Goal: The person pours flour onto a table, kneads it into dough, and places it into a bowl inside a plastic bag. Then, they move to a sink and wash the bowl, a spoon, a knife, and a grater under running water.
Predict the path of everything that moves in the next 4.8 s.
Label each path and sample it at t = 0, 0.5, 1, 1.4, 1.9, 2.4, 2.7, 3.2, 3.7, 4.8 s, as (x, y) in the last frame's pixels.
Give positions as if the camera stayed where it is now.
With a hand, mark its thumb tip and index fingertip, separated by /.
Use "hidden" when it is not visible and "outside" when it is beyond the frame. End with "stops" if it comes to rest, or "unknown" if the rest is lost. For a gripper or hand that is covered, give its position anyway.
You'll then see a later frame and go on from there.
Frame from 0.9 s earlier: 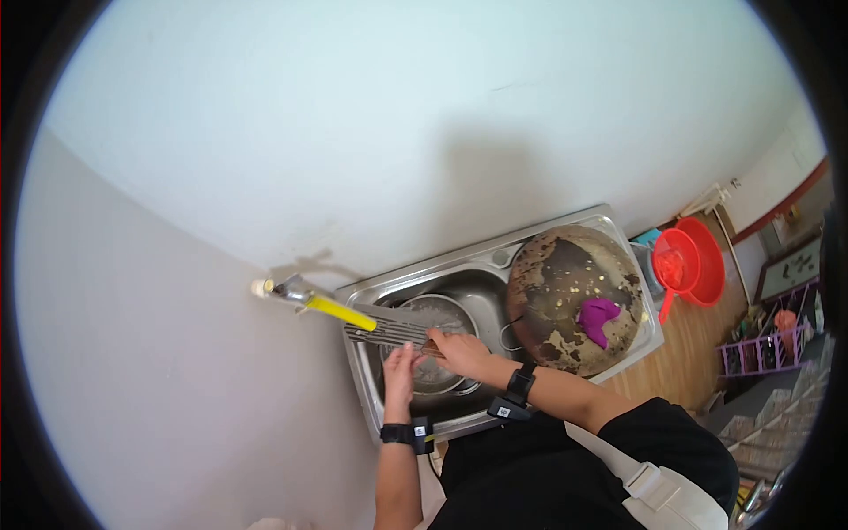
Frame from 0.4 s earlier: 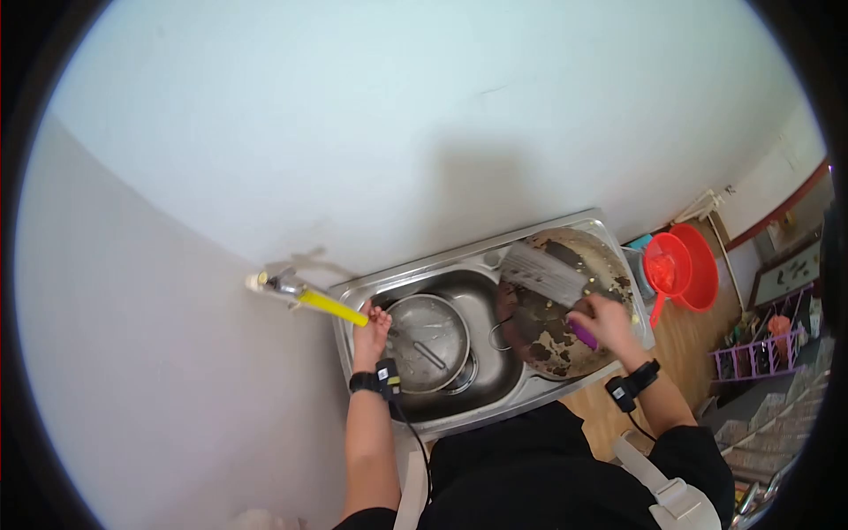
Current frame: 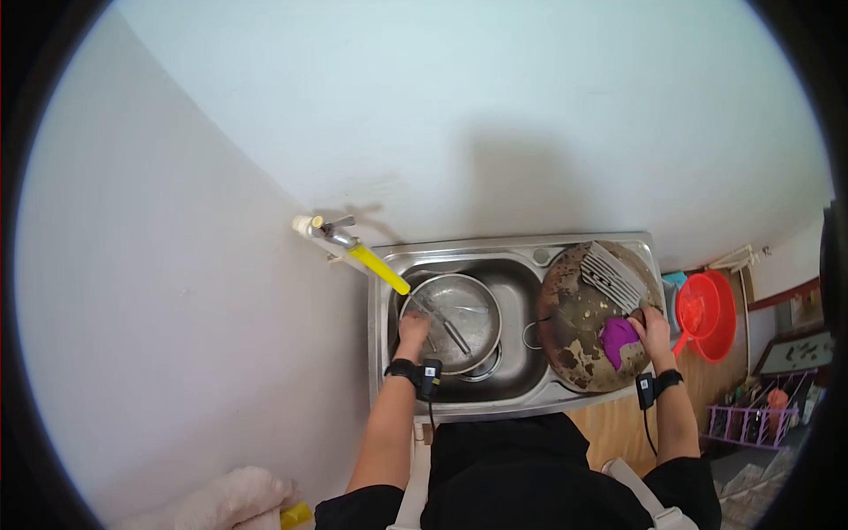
small steel knife: (447, 326) (448, 330) (445, 338) (431, 351) (440, 346) (441, 334) (442, 331) (446, 323) (446, 323) (439, 325)
steel spoon: hidden hidden hidden hidden hidden (450, 312) (443, 305) (433, 338) (428, 297) (398, 334)
left hand: (432, 316)/(415, 311) (443, 319)/(433, 317) (435, 326)/(436, 326) (421, 339)/(424, 341) (438, 342)/(436, 344) (434, 324)/(425, 327) (425, 280)/(431, 285) (401, 290)/(423, 301) (418, 288)/(429, 290) (409, 312)/(414, 314)
right hand: (633, 320)/(642, 313) (655, 327)/(657, 318) (491, 331)/(488, 322) (458, 309)/(457, 303) (455, 319)/(455, 309) (439, 316)/(440, 316) (439, 314)/(436, 322) (413, 295)/(412, 299) (428, 290)/(429, 284) (454, 340)/(456, 327)

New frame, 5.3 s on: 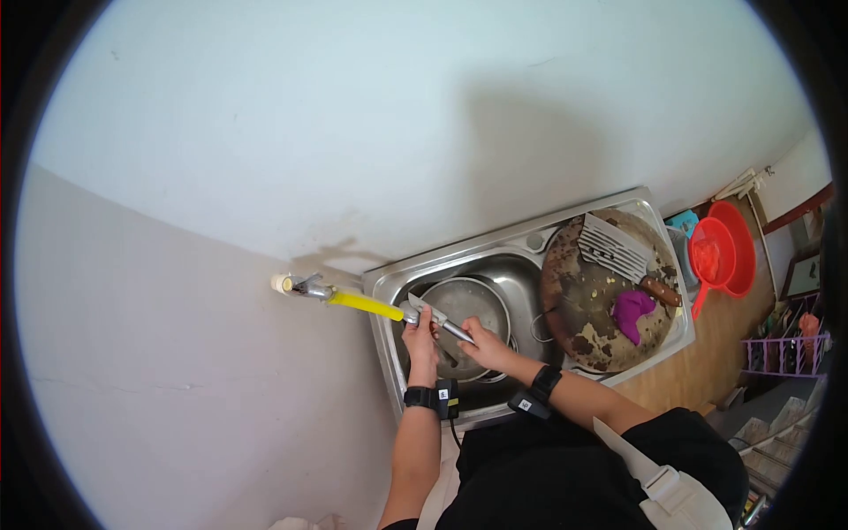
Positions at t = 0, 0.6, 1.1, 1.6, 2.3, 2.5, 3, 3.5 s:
small steel knife: (441, 319) (478, 298) (558, 296) (582, 299) (587, 305) stops
steel spoon: (428, 334) (439, 308) (553, 286) (591, 286) stops
large steel basin: (460, 329) (460, 329) (460, 329) (469, 327) (428, 358) (425, 361) (441, 363) (450, 354)
small steel bowl: hidden hidden hidden hidden (489, 351) (497, 347) (463, 338) (468, 350)
left hand: (428, 307)/(428, 311) (433, 296)/(443, 294) (423, 343)/(419, 341) (439, 362)/(442, 364) (393, 370)/(380, 363) (388, 376)/(376, 370) (409, 369)/(397, 362) (415, 377)/(405, 371)
right hand: (461, 343)/(467, 328) (495, 325)/(502, 310) (568, 322)/(577, 305) (603, 326)/(609, 309) (497, 374)/(493, 368) (492, 368)/(490, 363) (459, 361)/(458, 353) (469, 380)/(455, 373)

